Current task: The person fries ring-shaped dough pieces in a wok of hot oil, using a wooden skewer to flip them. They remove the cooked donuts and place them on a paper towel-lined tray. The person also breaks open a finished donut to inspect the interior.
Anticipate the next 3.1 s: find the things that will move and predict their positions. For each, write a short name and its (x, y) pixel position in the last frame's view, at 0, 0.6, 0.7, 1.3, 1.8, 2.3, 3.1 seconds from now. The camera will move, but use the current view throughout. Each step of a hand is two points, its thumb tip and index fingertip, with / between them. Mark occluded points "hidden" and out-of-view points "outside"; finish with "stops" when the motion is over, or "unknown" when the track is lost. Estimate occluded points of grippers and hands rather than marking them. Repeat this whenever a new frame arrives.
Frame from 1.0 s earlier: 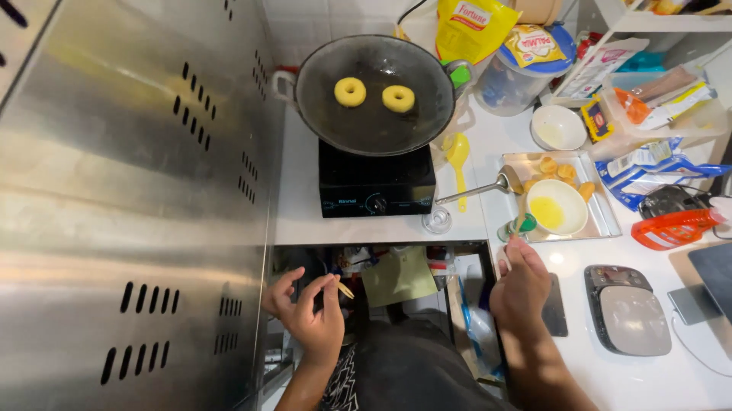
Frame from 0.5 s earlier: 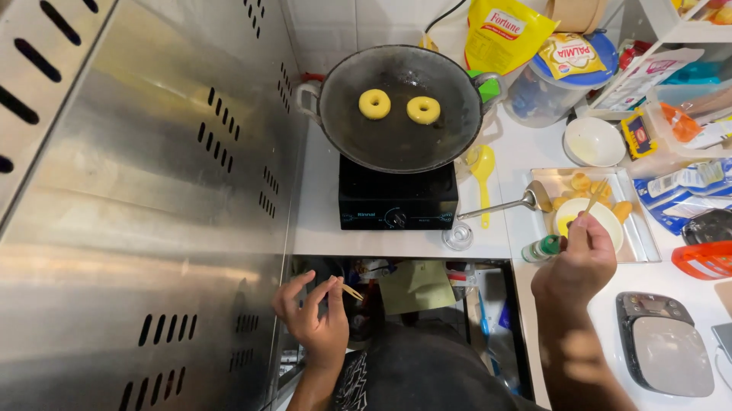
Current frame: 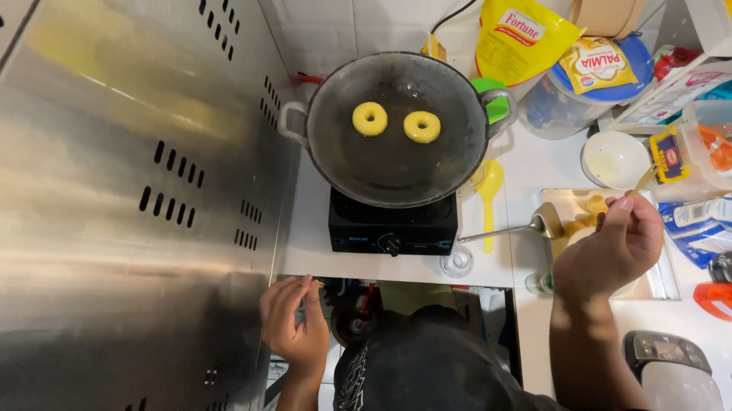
wooden skewer: (317, 284) (316, 246) (309, 258) (307, 296) (310, 299) (301, 306) (302, 303)
wooden skewer: (638, 186) (537, 100) (496, 98) (426, 117) (421, 121) (423, 119) (445, 142)
left hand: (316, 282)/(309, 282) (305, 267)/(305, 265) (300, 280)/(296, 278) (302, 317)/(298, 315) (305, 323)/(300, 318) (295, 330)/(292, 328) (295, 329)/(292, 325)
right hand: (626, 204)/(624, 203) (569, 98)/(562, 98) (530, 86)/(525, 92) (440, 104)/(443, 107) (432, 109)/(432, 113) (434, 107)/(436, 111) (457, 122)/(456, 128)

